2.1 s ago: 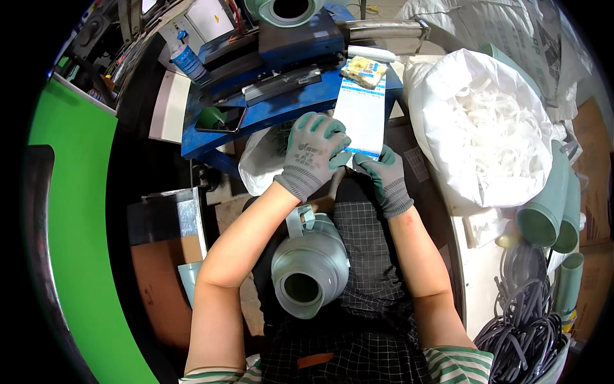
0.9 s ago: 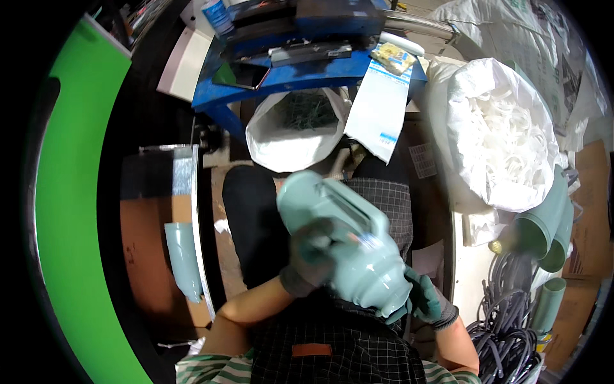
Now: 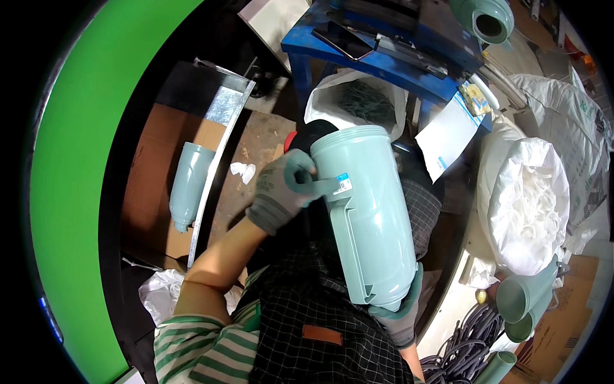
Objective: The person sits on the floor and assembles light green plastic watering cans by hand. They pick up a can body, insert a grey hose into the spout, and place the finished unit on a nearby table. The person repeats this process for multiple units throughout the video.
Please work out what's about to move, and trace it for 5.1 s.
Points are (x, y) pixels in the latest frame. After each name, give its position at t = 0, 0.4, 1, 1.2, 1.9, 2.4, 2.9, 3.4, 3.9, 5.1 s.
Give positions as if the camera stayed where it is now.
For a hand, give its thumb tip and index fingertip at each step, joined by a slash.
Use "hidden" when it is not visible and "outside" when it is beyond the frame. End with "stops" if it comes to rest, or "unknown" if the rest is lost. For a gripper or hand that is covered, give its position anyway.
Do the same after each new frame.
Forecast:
light green plastic can body: (369, 216) (418, 227) (559, 196) (538, 119) (480, 1) stops
light green plastic can body: (483, 17) (483, 17) (491, 47) (397, 135) (362, 217) (381, 236) (420, 249) (372, 227) (369, 257) (356, 244)
grey curved plastic handle: hidden hidden hidden hidden hidden hidden (446, 242) (336, 75) (394, 128) (395, 131)
left hand: (316, 187)/(312, 173) (385, 170)/(383, 134) (457, 137)/(465, 103) (344, 173)/(324, 162) (322, 233)/(323, 229) (338, 255)/(344, 250) (387, 216)/(396, 132) (322, 104)/(326, 116) (373, 144)/(378, 165) (296, 188)/(308, 171)
right hand: (364, 311)/(419, 263) (424, 331)/(441, 268) (529, 291)/(544, 260) (550, 199)/(547, 171) (480, 44)/(460, 37) (464, 339)/(466, 351) (436, 294)/(475, 289) (359, 278)/(399, 236) (378, 293)/(403, 287) (422, 204)/(426, 161)

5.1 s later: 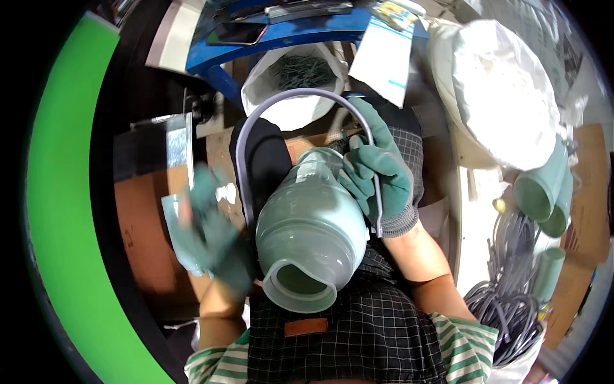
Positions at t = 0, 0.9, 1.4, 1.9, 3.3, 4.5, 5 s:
light green plastic can body: (310, 226) (307, 198) (583, 138) (572, 138) stops
light green plastic can body: (179, 230) (179, 230) (179, 230) (179, 230) (179, 225) (315, 209) (288, 189)
grey curved plastic handle: (299, 92) (71, 117) hidden hidden hidden hidden hidden
left hand: (225, 203)/(237, 179) (182, 258)/(123, 161) (285, 159)/(291, 131) (314, 139)/(307, 121) (197, 236)/(182, 244) (311, 171)/(315, 140) (319, 202)/(311, 179)
right hand: (365, 149)/(353, 102) (424, 162)/(398, 149) (586, 136)/(577, 129) (360, 143)/(371, 119) (327, 166)/(325, 167) (368, 197)/(338, 227) (294, 201)/(302, 147)

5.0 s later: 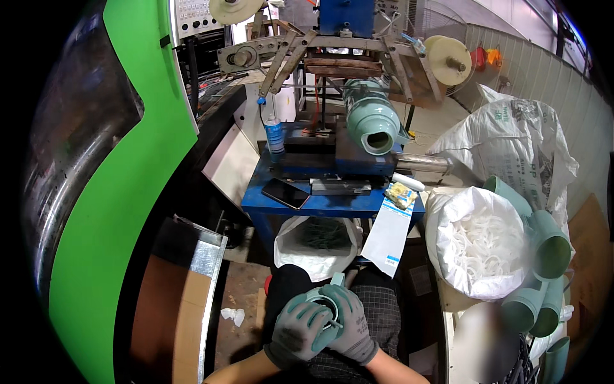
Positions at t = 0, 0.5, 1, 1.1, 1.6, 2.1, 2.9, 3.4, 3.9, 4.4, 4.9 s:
light green plastic can body: (326, 309) (325, 324) (316, 293) (310, 270) (341, 322) (339, 333) (338, 321) (328, 314) (334, 315) (332, 322) (329, 321)
left hand: (331, 331)/(328, 315) (328, 351)/(333, 335) (332, 327)/(322, 297) (328, 309)/(307, 272) (344, 363)/(342, 314) (354, 351)/(349, 326) (336, 334)/(337, 317) (327, 344)/(330, 312) (327, 313)/(334, 300) (325, 320)/(332, 307) (385, 254)/(388, 242)
right hand: (312, 328)/(326, 294) (322, 337)/(328, 306) (318, 318)/(321, 280) (313, 302)/(317, 263) (382, 336)/(380, 306) (456, 238)/(465, 241) (342, 329)/(340, 313) (331, 345)/(327, 322) (338, 343)/(334, 331) (384, 295)/(398, 276) (390, 259)/(390, 254)

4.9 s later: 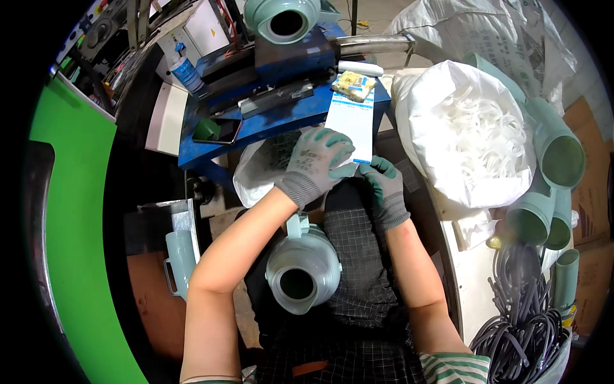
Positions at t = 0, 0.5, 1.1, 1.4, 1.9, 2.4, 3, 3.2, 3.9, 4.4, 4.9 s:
light green plastic can body: (283, 17) (283, 17) (283, 17) (283, 17) (283, 17) (283, 17) (255, 278) (291, 299) (304, 284) (325, 288) (334, 288)
light green plastic can body: (303, 269) (303, 269) (322, 258) (313, 264) (312, 268) (414, 196) (362, 53) (278, 20) (287, 13) stops
grey curved plastic handle: hidden hidden hidden hidden hidden hidden hidden hidden hidden (540, 245) (527, 201)
small blue and white sticker: (361, 162) (304, 180) (327, 282) (265, 250) (283, 240) hidden hidden hidden hidden hidden hidden
left hand: (349, 166)/(348, 150) (296, 195)/(293, 189) (313, 293)/(312, 285) (260, 258)/(260, 252) (260, 260)/(238, 242) (295, 93)/(281, 68) (285, 301)/(255, 301) (315, 314)/(292, 313) (288, 307)/(270, 312) (308, 313)/(298, 315) (316, 328)/(307, 315)
right hand: (360, 168)/(360, 161) (396, 197)/(389, 182) (388, 319)/(392, 272) (373, 330)/(395, 269) (385, 331)/(392, 276) (483, 301)/(462, 261) (454, 114)/(449, 88) (304, 26)/(318, 22) (457, 228)/(468, 220) (536, 262)/(535, 261) (502, 265)/(517, 268)

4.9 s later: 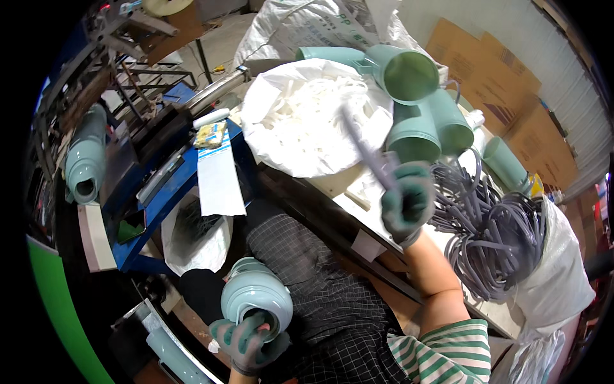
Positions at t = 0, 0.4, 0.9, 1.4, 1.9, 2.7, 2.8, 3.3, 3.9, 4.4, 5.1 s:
light green plastic can body: (256, 298) (212, 315) (231, 320) (231, 333) (228, 334) (213, 326) (208, 328) (216, 299) (501, 149) (490, 179) (490, 179)
grey curved plastic handle: (357, 134) (179, 253) (169, 251) (191, 258) (187, 258) (180, 259) (167, 264) (75, 330) hidden hidden hidden
left hand: (276, 339)/(255, 331) (185, 314)/(182, 309) (183, 280)/(200, 293) (209, 288)/(219, 287) (249, 316)/(245, 304) (286, 361)/(233, 344) (280, 360)/(232, 337) (146, 347)/(122, 319) (164, 306)/(160, 280) (179, 319)/(169, 303) (187, 380)/outside
right hand: (374, 197)/(390, 190) (257, 332)/(218, 268) (273, 295)/(257, 287) (260, 322)/(257, 307) (259, 287)/(244, 253) (232, 267)/(209, 249) (232, 283)/(210, 265) (284, 239)/(271, 229) (500, 154)/(494, 151) (353, 203)/(367, 181) (274, 321)/(268, 315)

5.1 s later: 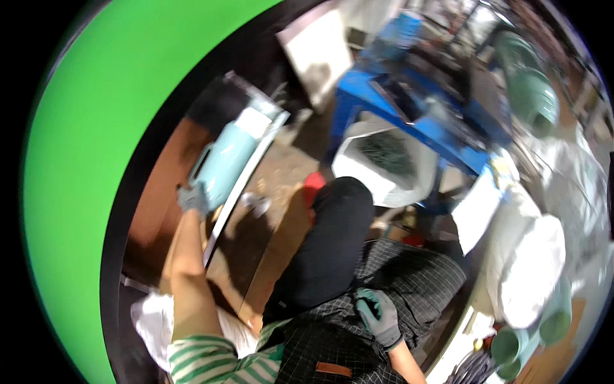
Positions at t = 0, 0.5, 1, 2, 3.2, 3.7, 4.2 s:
light green plastic can body: (225, 163) (255, 148) (433, 306) (427, 309) (455, 321) (457, 309) (434, 295)
left hand: (204, 179)/(197, 181) (223, 196)/(212, 188) (409, 309)/(430, 277) (374, 329)/(391, 318) (398, 347)/(433, 302) (398, 313)/(429, 294) (382, 309)/(393, 291)
right hand: (362, 303)/(364, 293) (372, 289)/(381, 270) (414, 305)/(373, 310) (382, 315)/(412, 277) (522, 263)/(522, 269) (441, 312)/(450, 302) (401, 323)/(416, 308)

